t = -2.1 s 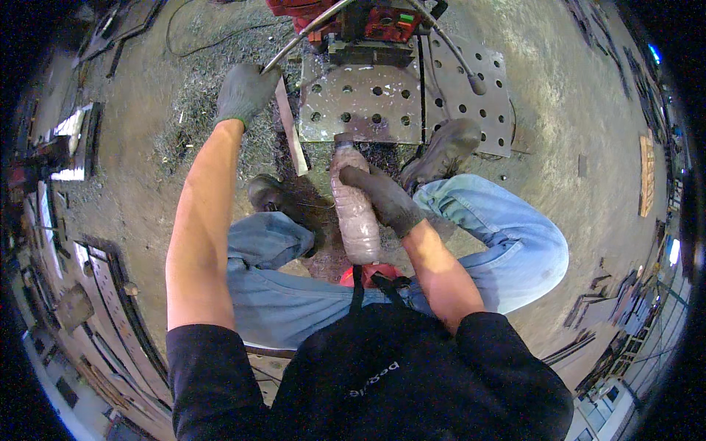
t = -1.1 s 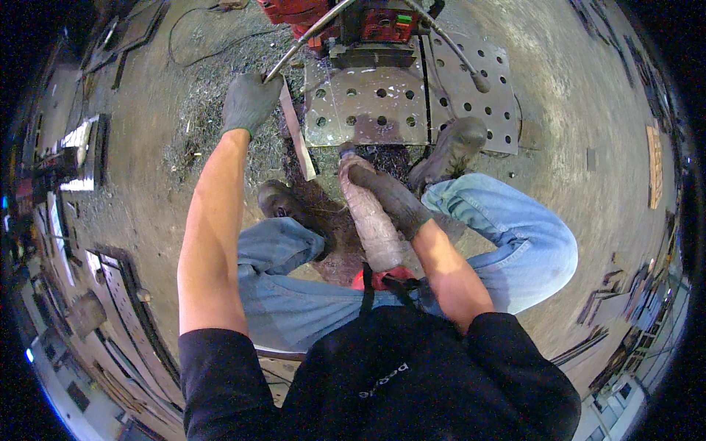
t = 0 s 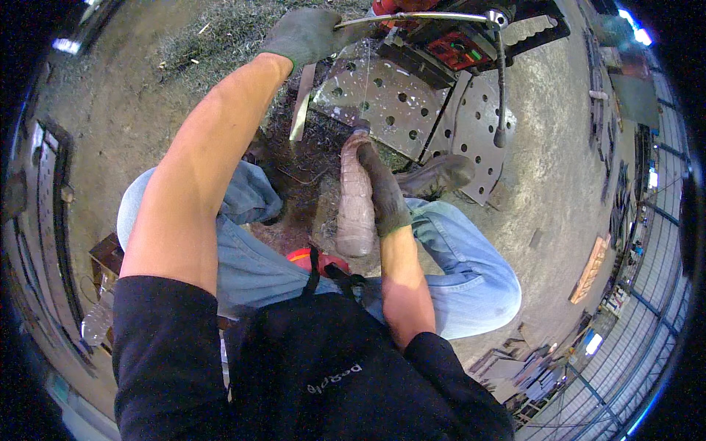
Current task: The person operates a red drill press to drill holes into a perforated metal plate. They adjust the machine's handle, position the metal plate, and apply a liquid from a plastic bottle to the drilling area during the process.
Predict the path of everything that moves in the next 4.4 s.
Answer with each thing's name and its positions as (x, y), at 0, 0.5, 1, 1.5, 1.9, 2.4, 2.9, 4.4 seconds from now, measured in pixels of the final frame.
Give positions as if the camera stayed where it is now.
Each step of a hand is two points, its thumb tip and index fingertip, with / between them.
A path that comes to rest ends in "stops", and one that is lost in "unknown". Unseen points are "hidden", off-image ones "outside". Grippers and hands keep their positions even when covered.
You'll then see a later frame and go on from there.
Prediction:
plastic bottle of coolant: (355, 193) (357, 196) (356, 196) (448, 183) (572, 293) (478, 269) (423, 254) (423, 254)
left hand: (347, 28)/(330, 26) (342, 8)/(321, 26) (345, 12)/(329, 23) outside unknown
right hand: (366, 146)/(349, 141) (364, 149)/(348, 148) (366, 145)/(352, 144) (485, 169)/(480, 156) (601, 284)/(600, 276) (470, 273)/(467, 274) (444, 279)/(444, 279) (525, 118)/(536, 124)

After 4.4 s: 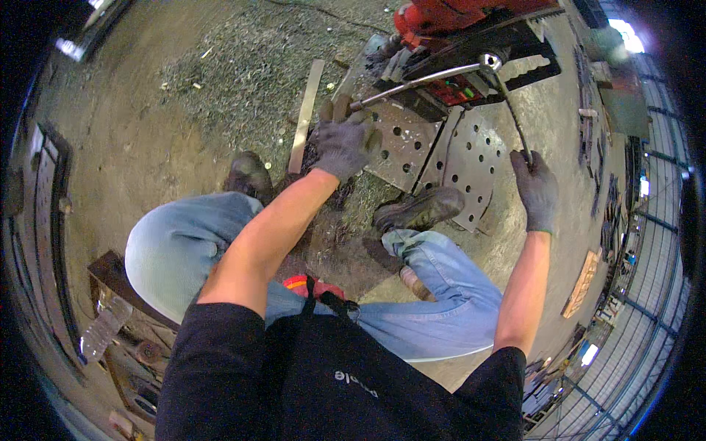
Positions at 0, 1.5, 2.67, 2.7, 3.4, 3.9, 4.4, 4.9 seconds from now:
flat metal strip: (306, 115) (306, 115) (306, 115) (306, 115) (311, 107) (301, 99) (337, 96) (364, 83)
three-spoke steel drill feed handle: (489, 63) (478, 57) (488, 67) (489, 66) (512, 85) (515, 94) (517, 100) (517, 107)
left hand: (378, 136)/(373, 129) (454, 100)/(443, 93) (449, 149)/(442, 147) (443, 154)/(435, 151) (300, 129)/(290, 135) (296, 130)/(290, 132) (325, 132)/(321, 125) (343, 107)/(338, 103)
right hand: (515, 154)/(525, 157) (510, 154)/(521, 156) (520, 154)/(531, 159) (521, 154)/(532, 160) (542, 155)/(547, 156) (534, 181)/(539, 193) (553, 158)/(555, 155) (552, 158)/(554, 154)

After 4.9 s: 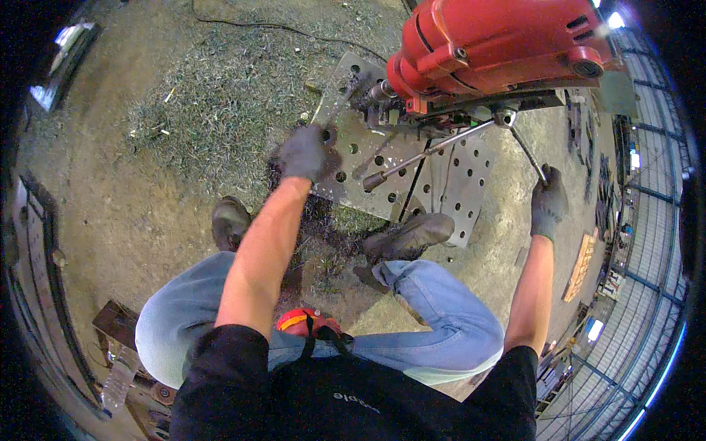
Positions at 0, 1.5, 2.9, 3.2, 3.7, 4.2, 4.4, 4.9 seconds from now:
flat metal strip: (335, 112) (276, 125) hidden (260, 140) stops
red magnetic drill press: (469, 77) (469, 77) (446, 85) (444, 79) (434, 66) (454, 60) (441, 60) (442, 58)
three-spoke steel drill feed handle: (504, 117) (481, 98) (478, 80) (478, 78) (469, 64) (490, 73) (479, 65) (479, 64)
left hand: (316, 138)/(311, 133) (258, 114)/(249, 115) (314, 87)/(309, 73) (303, 60)/(295, 45) (303, 56)/(295, 39) (331, 101)/(319, 92) (315, 66)/(305, 56) (307, 64)/(298, 51)
right hand: (543, 170)/(545, 165) (509, 189)/(511, 191) (466, 160)/(469, 170) (443, 162)/(451, 170) (445, 153)/(451, 161) (485, 139)/(485, 147) (464, 146)/(466, 154) (456, 140)/(460, 153)

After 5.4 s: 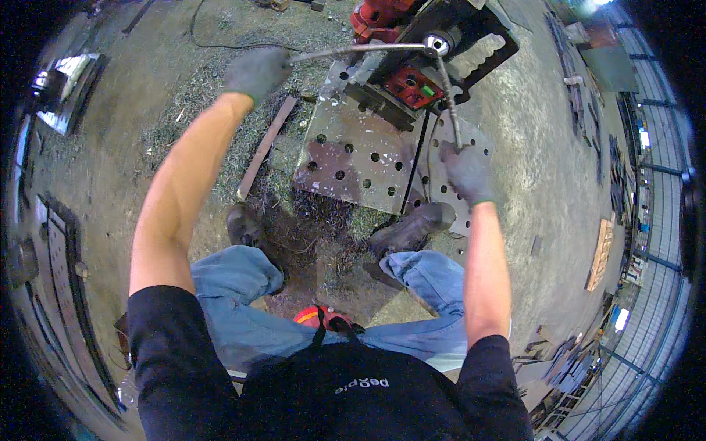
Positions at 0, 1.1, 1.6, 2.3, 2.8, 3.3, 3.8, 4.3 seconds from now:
three-spoke steel drill feed handle: (436, 45) (433, 46) (439, 48) (443, 50) (439, 47) (450, 53) (451, 48) (446, 45)
left hand: (284, 68)/(277, 62) outside outside outside outside outside outside outside
right hand: (438, 143)/(451, 156) (553, 136)/(557, 126) (571, 77)/(580, 70) (485, 126)/(499, 112) (414, 107)/(440, 93) (434, 91)/(444, 86) (422, 92)/(436, 81) (412, 91)/(444, 84)

